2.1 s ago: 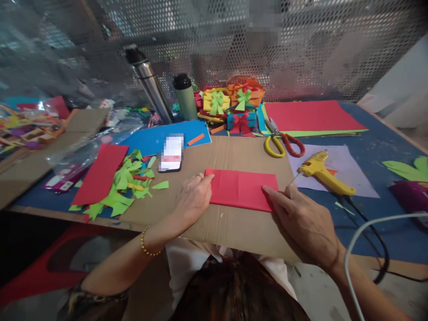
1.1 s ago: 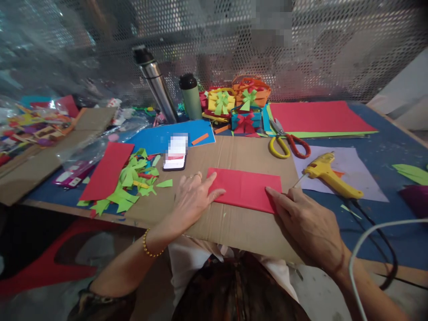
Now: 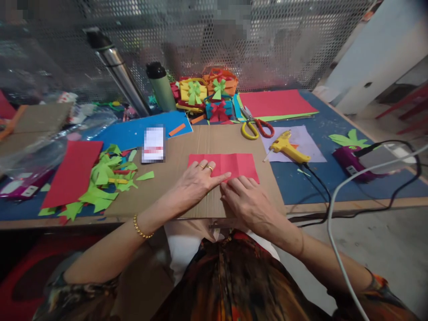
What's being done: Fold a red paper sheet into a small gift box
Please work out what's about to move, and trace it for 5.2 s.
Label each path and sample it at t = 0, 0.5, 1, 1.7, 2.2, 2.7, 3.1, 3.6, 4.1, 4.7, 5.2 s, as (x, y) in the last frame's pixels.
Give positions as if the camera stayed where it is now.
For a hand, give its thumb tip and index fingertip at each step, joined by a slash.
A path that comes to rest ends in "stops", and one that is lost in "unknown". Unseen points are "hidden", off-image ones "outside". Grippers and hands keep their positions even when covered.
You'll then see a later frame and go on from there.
left hand: (213, 179)/(227, 174) (209, 176)/(229, 173) (209, 176)/(226, 172) (227, 180)/(218, 181) (214, 181)/(208, 183) (184, 182)/(176, 185) (221, 192)/(214, 175) (214, 215)/(206, 183) (230, 214)/(224, 178) (235, 229)/(223, 184) (234, 233)/(222, 183)
right hand: (225, 194)/(223, 189) (261, 192)/(262, 199) (235, 177)/(239, 181) (232, 181)/(239, 181) (234, 180)/(239, 180) (234, 180)/(239, 180) (234, 180)/(239, 180) (234, 180)/(237, 181) (235, 180)/(239, 182) (231, 204)/(226, 193) unknown

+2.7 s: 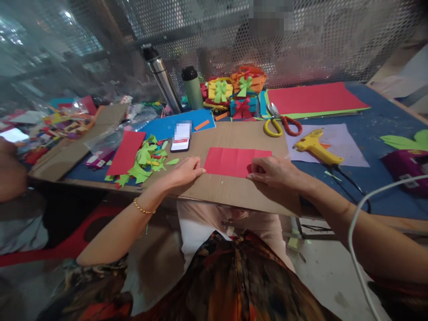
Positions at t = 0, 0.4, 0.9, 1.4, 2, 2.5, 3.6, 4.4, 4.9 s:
left hand: (203, 170)/(195, 171) (233, 182)/(229, 166) (225, 202)/(221, 173) (240, 204)/(239, 171) (242, 217)/(237, 176) (241, 221)/(236, 175) (213, 205)/(207, 177) (240, 185)/(238, 174) (230, 176)/(229, 181)
right hand: (249, 175)/(255, 175) (249, 175)/(254, 175) (249, 175)/(253, 176) (250, 174)/(254, 177) (242, 194)/(239, 184) unknown

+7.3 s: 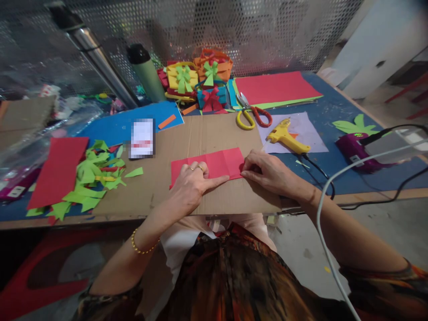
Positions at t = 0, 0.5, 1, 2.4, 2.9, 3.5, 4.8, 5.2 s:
left hand: (207, 178)/(229, 177) (208, 178)/(232, 176) (208, 179)/(232, 175) (187, 180)/(186, 188) (186, 180)/(183, 188) (187, 182)/(183, 187) (185, 200)/(187, 185) (208, 212)/(190, 187)
right hand: (243, 172)/(246, 173) (249, 167)/(247, 167) (241, 186)/(242, 176) (223, 198)/(220, 181) stops

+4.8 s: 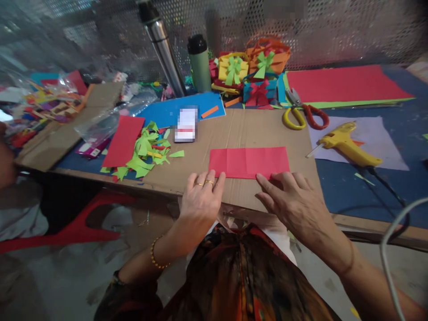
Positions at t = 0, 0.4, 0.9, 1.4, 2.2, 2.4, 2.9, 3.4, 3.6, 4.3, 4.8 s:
left hand: (219, 186)/(222, 173) (238, 203)/(224, 175) (243, 213)/(241, 176) (248, 217)/(233, 177) (245, 208)/(244, 174) (243, 207)/(247, 173) (243, 207)/(247, 172) (237, 201)/(217, 174) (232, 197)/(216, 174) (251, 207)/(231, 177) (256, 213)/(240, 176)
right hand: (259, 193)/(257, 177) (259, 193)/(257, 177) (259, 192)/(257, 177) (259, 191)/(257, 176) (263, 192)/(261, 180) (275, 190)/(272, 182) (289, 189)/(284, 179) (251, 196)/(252, 179) (251, 196)/(252, 179) stops

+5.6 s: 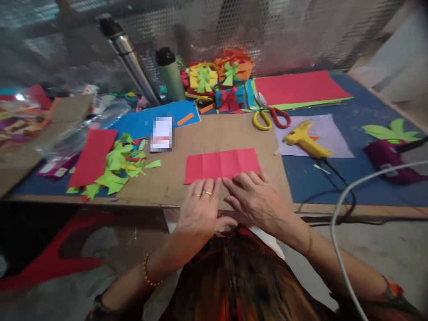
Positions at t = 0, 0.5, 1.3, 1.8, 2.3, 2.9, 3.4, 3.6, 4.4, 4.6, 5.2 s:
creased red paper sheet: (223, 166) (224, 165) (224, 166) (224, 167) (225, 167) (224, 166) (224, 167) (224, 166) (215, 166) (214, 166) (211, 164)
left hand: (238, 216)/(218, 180) (237, 212)/(229, 177) (238, 211)/(230, 178) (237, 215)/(227, 178) (221, 209)/(198, 182) (242, 216)/(226, 178) (237, 213)/(225, 179) (236, 211)/(225, 179) (244, 216)/(233, 180) stops
right hand: (227, 197)/(225, 183) (250, 192)/(247, 180) (259, 190)/(255, 185) (234, 198)/(230, 183) (231, 199)/(229, 182) (229, 197)/(230, 182) (259, 191)/(257, 179) (277, 185)/(273, 181) (252, 185)/(251, 185) (251, 182)/(250, 185) (240, 167)/(241, 171)

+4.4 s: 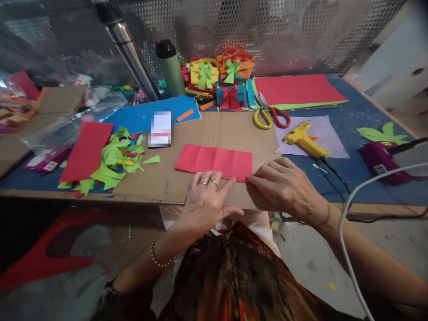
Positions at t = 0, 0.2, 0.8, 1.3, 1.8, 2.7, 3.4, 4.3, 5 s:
right hand: (252, 182)/(250, 183) (251, 179)/(249, 182) (240, 164)/(240, 168) (237, 165)/(239, 168) (237, 164)/(241, 167) (237, 164)/(241, 167) (236, 164)/(240, 167) (245, 178)/(243, 175) (237, 190)/(237, 184)

